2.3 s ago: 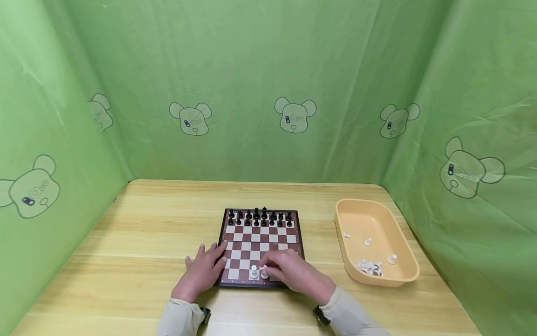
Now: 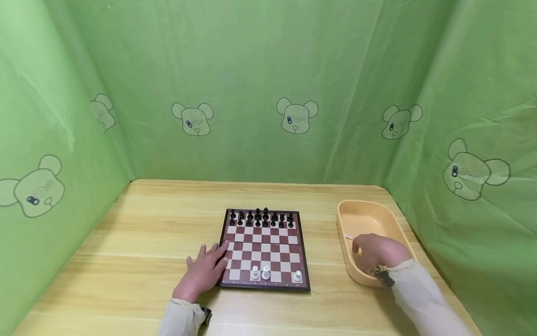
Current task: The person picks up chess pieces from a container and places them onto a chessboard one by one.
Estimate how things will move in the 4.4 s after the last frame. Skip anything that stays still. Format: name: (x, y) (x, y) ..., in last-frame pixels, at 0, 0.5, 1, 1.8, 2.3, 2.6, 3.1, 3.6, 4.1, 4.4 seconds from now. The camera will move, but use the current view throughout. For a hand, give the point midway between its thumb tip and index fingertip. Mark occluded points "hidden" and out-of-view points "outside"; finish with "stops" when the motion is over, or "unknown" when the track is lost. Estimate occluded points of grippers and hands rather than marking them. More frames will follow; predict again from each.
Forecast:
white chess pawn: hidden hidden hidden (358, 243) (351, 227) (347, 216) (339, 196) (339, 194) (333, 197) (325, 201)
right hand: (372, 257) (376, 260) (376, 261) (378, 247) (372, 232) (364, 222) (348, 198) (351, 195) (347, 198) (339, 203)

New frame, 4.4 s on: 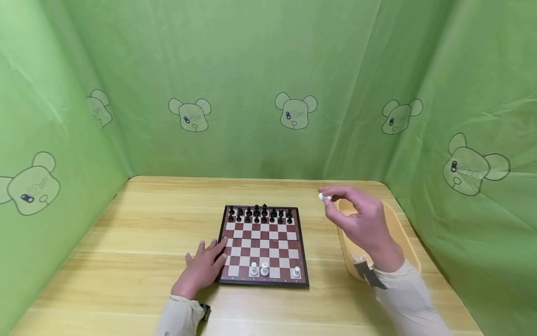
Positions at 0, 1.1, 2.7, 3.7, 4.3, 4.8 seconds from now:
white chess pawn: (324, 197) (297, 232) (295, 261) stops
right hand: (338, 199) (308, 230) (307, 261) (325, 232) (377, 237) (376, 251)

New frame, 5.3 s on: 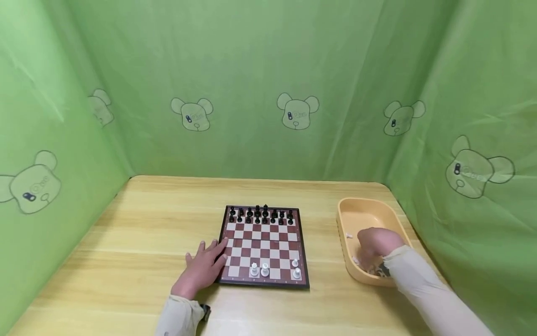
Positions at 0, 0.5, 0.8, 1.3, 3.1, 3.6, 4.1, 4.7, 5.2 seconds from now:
white chess bishop: hidden hidden hidden hidden (337, 208) (335, 201) (327, 206) (299, 222) (288, 233)
right hand: (380, 259) (378, 259) (376, 257) (385, 261) (348, 208) (344, 203) (337, 208) (310, 223) (300, 232)

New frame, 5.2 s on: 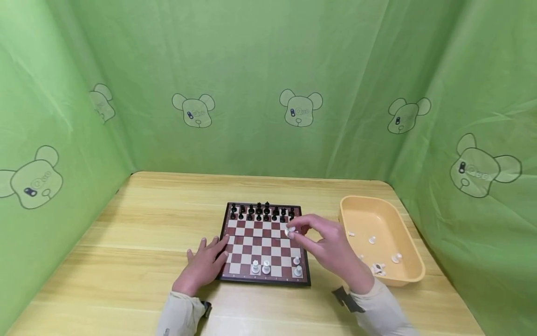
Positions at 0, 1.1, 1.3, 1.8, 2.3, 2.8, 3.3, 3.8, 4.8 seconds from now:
white chess bishop: (289, 231) (278, 253) (278, 260) (277, 267) stops
right hand: (302, 230) (289, 252) (289, 259) (288, 265) (287, 267) (289, 266) (329, 232) (376, 241) (385, 259)

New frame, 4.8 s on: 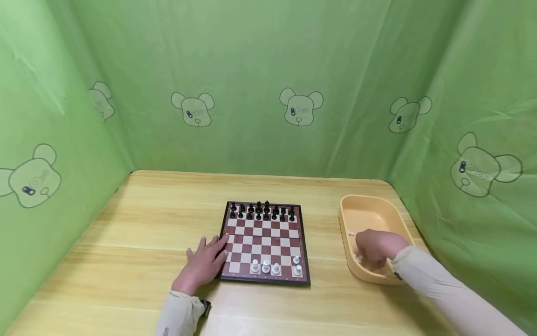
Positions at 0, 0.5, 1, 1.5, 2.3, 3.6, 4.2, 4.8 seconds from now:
white chess pawn: hidden hidden (356, 218) (348, 208) (337, 204) (293, 230) (285, 242) (284, 252)
right hand: (385, 259) (386, 242) (364, 217) (356, 204) (349, 202) (305, 226) (295, 239) (294, 248)

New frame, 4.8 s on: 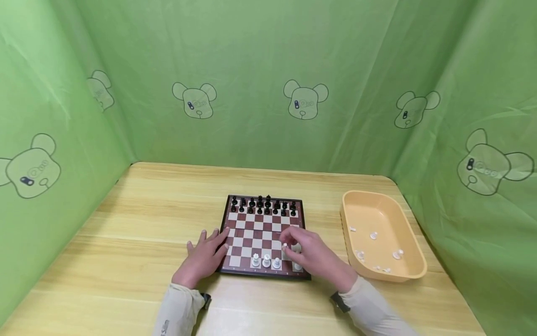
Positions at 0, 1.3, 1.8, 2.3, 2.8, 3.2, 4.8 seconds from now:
right hand: (295, 244) (296, 251) (306, 239) (356, 218) (367, 219) (363, 224) (366, 225)

